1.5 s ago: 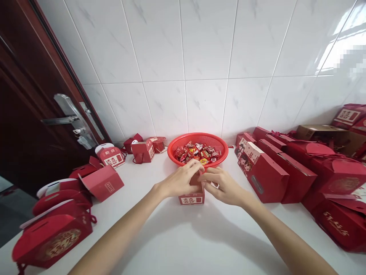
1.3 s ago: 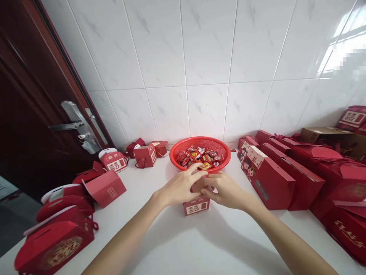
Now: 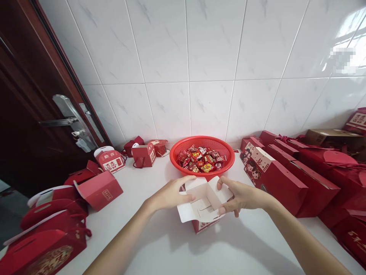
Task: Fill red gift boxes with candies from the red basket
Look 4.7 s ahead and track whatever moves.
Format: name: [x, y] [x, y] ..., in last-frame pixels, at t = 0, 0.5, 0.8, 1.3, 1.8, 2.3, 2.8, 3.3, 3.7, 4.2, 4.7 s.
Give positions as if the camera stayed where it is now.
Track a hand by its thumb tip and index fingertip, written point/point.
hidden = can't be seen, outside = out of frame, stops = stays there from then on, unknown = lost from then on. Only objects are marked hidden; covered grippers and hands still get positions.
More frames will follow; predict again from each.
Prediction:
red gift box with white interior: [204, 208] [206, 199] stops
handful of red wrapped candies: hidden hidden hidden [209, 156] [215, 148] [216, 147] [216, 146] [217, 145] [216, 145] [217, 145] [219, 143]
left hand: [196, 197]/[197, 177] [200, 160]/[202, 159] [207, 177]/[216, 171] [199, 165]/[204, 162] [206, 171]/[209, 164] [206, 159]/[206, 149] [196, 178]/[201, 174] [200, 172]/[199, 170] [206, 155]/[207, 155] [206, 159]/[208, 158] [215, 156]/[219, 158]
right hand: [218, 212]/[219, 191] [222, 149]/[222, 154] [217, 163]/[214, 158] [211, 155]/[208, 153] [214, 145]/[214, 146] [214, 144]/[215, 145] [214, 144]/[215, 145] [214, 143]/[215, 144] [215, 143]/[215, 144] [215, 143]/[215, 143] [217, 140]/[218, 141]

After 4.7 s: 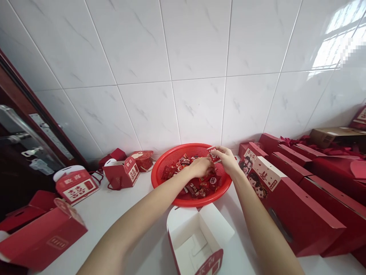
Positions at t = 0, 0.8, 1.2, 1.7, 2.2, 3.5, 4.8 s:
red gift box with white interior: [198, 242] [198, 242] [198, 242] [198, 242] [198, 242] [198, 242] outside
handful of red wrapped candies: [213, 155] [213, 153] [212, 154] [213, 154] [213, 155] [175, 184] hidden
left hand: [209, 170]/[215, 172] [199, 177]/[203, 176] [184, 197]/[195, 188] [179, 198]/[186, 187] [185, 172]/[195, 170] [189, 172]/[186, 161] outside/[188, 247]
right hand: [211, 151]/[211, 152] [212, 148]/[214, 150] [210, 150]/[210, 149] [210, 150]/[209, 149] [209, 149]/[209, 150] [194, 164]/[194, 162] [190, 266]/[193, 264]

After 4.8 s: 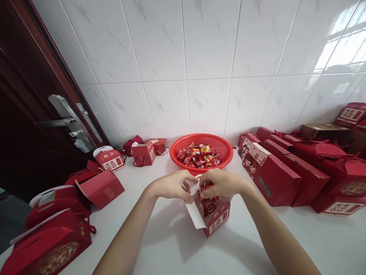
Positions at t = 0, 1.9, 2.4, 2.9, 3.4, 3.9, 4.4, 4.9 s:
red gift box with white interior: [210, 211] [210, 208] [210, 207] [208, 206] [205, 201] stops
handful of red wrapped candies: [209, 200] [208, 211] [204, 205] [204, 205] [204, 205] [204, 205] hidden hidden
left hand: [192, 203]/[201, 190] [194, 204]/[197, 194] [195, 204]/[199, 193] [191, 202]/[194, 193] [190, 202]/[194, 191] [198, 209]/[187, 200] [197, 197]/[195, 176] [199, 199]/[204, 195]
right hand: [204, 194]/[206, 194] [208, 203]/[206, 206] [210, 193]/[208, 198] [207, 198]/[208, 198] [219, 192]/[214, 184] [214, 199]/[222, 188] [217, 196]/[217, 188] [207, 198]/[210, 188]

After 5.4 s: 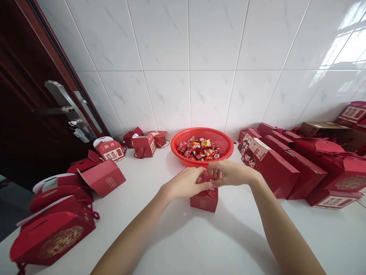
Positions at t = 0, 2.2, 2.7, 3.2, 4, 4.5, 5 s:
red gift box with white interior: [204, 194] [347, 215] stops
red gift box with cord handles: [144, 146] [144, 146] hidden hidden [205, 198] [196, 193] [197, 194]
left hand: [212, 185]/[207, 185] [178, 163]/[182, 155] unknown
right hand: [214, 185]/[214, 179] [281, 184]/[281, 184] [225, 199]/[225, 205] [224, 197]/[224, 204] [204, 187]/[202, 194] [213, 190]/[210, 187] [216, 186]/[211, 181]

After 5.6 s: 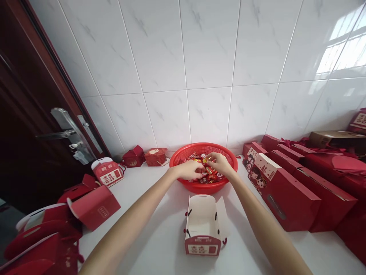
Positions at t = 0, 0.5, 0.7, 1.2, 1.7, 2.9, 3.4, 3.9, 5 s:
handful of red and gold wrapped candies: [207, 161] [207, 159] [206, 158] [208, 160] [209, 159] [224, 156] [217, 154] [215, 153] [213, 155]
left hand: [201, 178]/[205, 175] [207, 182]/[207, 176] [204, 186]/[206, 177] [204, 165]/[205, 167] [209, 162]/[213, 152] [209, 181]/[214, 172] [211, 147]/[208, 150] [208, 148]/[211, 153] [210, 152]/[206, 160]
right hand: [208, 161]/[206, 160] [208, 159]/[206, 157] [208, 160]/[207, 157] [209, 159]/[208, 158] [206, 157]/[209, 161] [221, 151]/[223, 150] [218, 147]/[217, 150] [220, 147]/[220, 149] [214, 150]/[215, 151]

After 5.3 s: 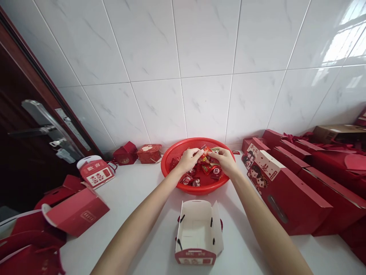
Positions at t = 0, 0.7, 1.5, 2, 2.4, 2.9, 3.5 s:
red gift box with cord handles: [197, 234] [197, 234] [197, 245] [197, 240] [199, 244] [199, 242] [199, 229]
handful of red and gold wrapped candies: [208, 154] [206, 153] [197, 218] [197, 233] [192, 237] [192, 258] [192, 258]
left hand: [204, 150]/[201, 159] [206, 151]/[206, 156] [184, 225]/[193, 219] [175, 225]/[195, 201] [181, 240]/[195, 221] [179, 244]/[200, 202] [179, 234]/[193, 194]
right hand: [206, 152]/[209, 152] [207, 150]/[208, 151] [200, 208]/[201, 214] [201, 218]/[206, 229] [187, 222]/[185, 232] [199, 218]/[193, 214] [214, 209]/[219, 207]

